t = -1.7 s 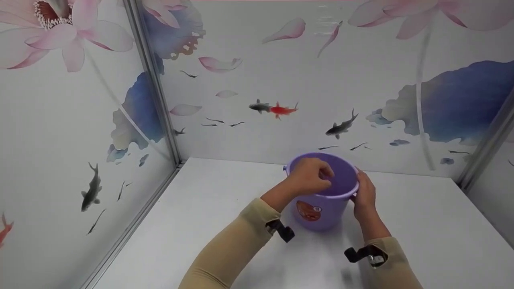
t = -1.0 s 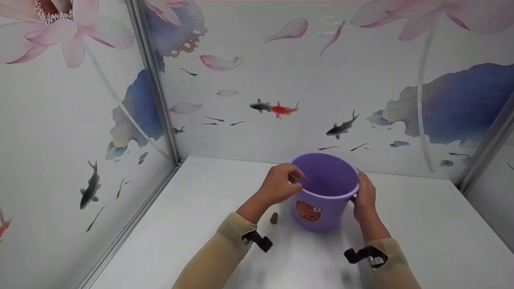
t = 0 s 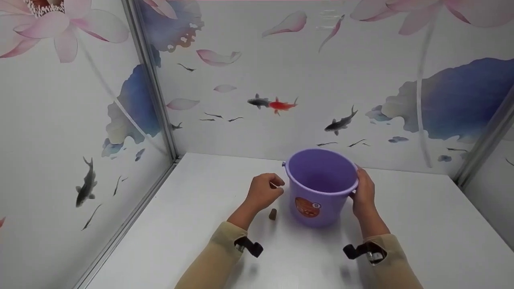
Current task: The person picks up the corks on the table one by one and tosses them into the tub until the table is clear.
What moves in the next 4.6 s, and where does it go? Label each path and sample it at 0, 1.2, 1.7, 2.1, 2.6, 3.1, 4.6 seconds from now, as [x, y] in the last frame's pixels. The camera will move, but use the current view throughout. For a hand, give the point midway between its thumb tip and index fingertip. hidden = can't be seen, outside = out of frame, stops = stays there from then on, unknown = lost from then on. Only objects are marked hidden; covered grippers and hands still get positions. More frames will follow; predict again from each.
left hand: [285, 187] [282, 205] [281, 208] [281, 211] [280, 212] [279, 214] [279, 208]

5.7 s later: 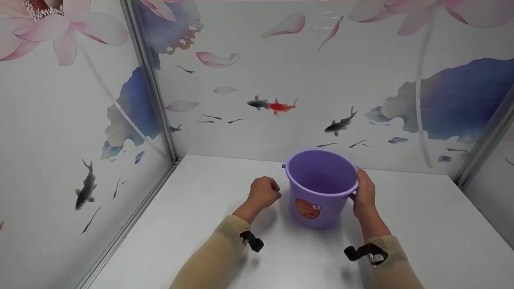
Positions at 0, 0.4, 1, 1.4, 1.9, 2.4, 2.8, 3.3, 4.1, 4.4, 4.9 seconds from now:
small brown cork: [277, 192] [275, 184] [275, 172] [277, 168] [282, 161] [286, 155] hidden hidden hidden hidden hidden
left hand: [282, 192] [280, 185] [279, 175] [280, 171] [286, 164] [291, 156] [299, 155] [305, 155] [326, 157] [326, 162] [331, 163]

